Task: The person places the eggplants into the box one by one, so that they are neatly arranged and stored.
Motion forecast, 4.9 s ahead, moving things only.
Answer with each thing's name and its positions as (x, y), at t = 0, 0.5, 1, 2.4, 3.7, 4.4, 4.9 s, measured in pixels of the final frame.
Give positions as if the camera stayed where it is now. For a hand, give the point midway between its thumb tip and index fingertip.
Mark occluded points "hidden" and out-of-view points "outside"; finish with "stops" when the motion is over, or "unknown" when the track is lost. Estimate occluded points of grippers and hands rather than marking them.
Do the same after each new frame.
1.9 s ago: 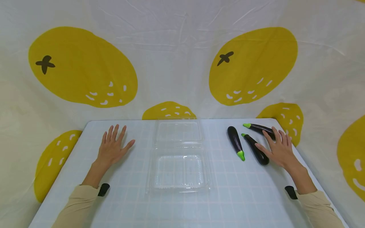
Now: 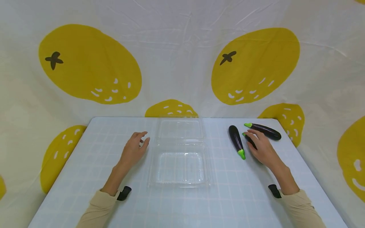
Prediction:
dark purple eggplant with green stem: (237, 141) (237, 141) (237, 141) (231, 139) (221, 140) (204, 141) (193, 148)
left hand: (147, 137) (153, 143) (155, 145) stops
right hand: (247, 139) (242, 141) (239, 141) (230, 141) (220, 144) (203, 146) (192, 151)

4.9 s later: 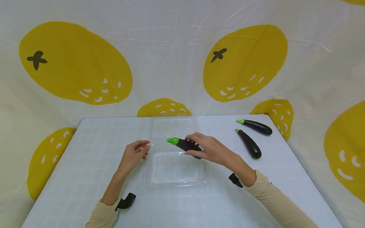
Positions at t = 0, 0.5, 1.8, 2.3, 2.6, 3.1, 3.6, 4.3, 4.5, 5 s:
dark purple eggplant with green stem: (186, 146) (178, 157) (176, 173) (175, 176) (177, 177) stops
right hand: (186, 150) (178, 160) (175, 176) (175, 177) (175, 177) (180, 172) (189, 163) (206, 150) (211, 148) (222, 141)

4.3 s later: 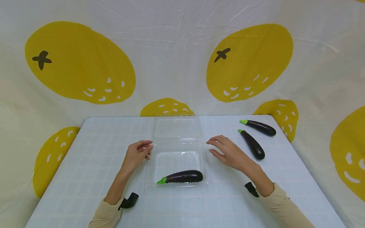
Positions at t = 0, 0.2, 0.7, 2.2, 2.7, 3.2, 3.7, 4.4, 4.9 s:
dark purple eggplant with green stem: (253, 144) (253, 144) (253, 144) (252, 144) (252, 144) (252, 144) (250, 144) (245, 142) (241, 141)
right hand: (209, 150) (213, 148) (225, 142) (251, 144) (253, 144) (254, 145) (253, 147) (249, 145) (245, 144)

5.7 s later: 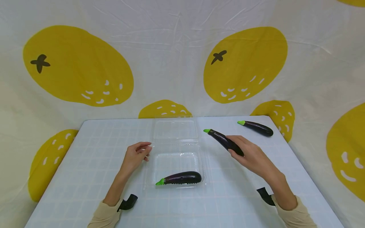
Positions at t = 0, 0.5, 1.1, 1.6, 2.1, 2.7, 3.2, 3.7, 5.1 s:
dark purple eggplant with green stem: (225, 142) (211, 144) (193, 149) (185, 153) (179, 159) (178, 164) (179, 165) stops
right hand: (228, 146) (214, 148) (197, 153) (189, 157) (183, 162) (181, 166) (181, 167) (181, 168) (197, 150)

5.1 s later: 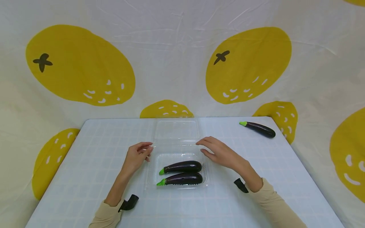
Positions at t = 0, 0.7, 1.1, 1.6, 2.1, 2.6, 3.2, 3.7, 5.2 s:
right hand: (199, 150) (213, 141) (222, 136) (231, 132) (240, 129) (249, 127) (258, 127) (262, 127) (258, 132)

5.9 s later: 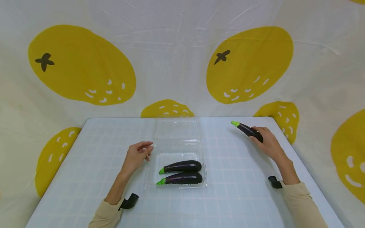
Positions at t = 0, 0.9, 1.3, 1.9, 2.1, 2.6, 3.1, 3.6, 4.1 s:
dark purple eggplant with green stem: (249, 131) (242, 137) (238, 138) (227, 138) (222, 139) (209, 140) (197, 144) (188, 147) (183, 150)
right hand: (253, 133) (246, 139) (242, 141) (231, 142) (226, 143) (212, 144) (201, 147) (191, 150) (185, 152)

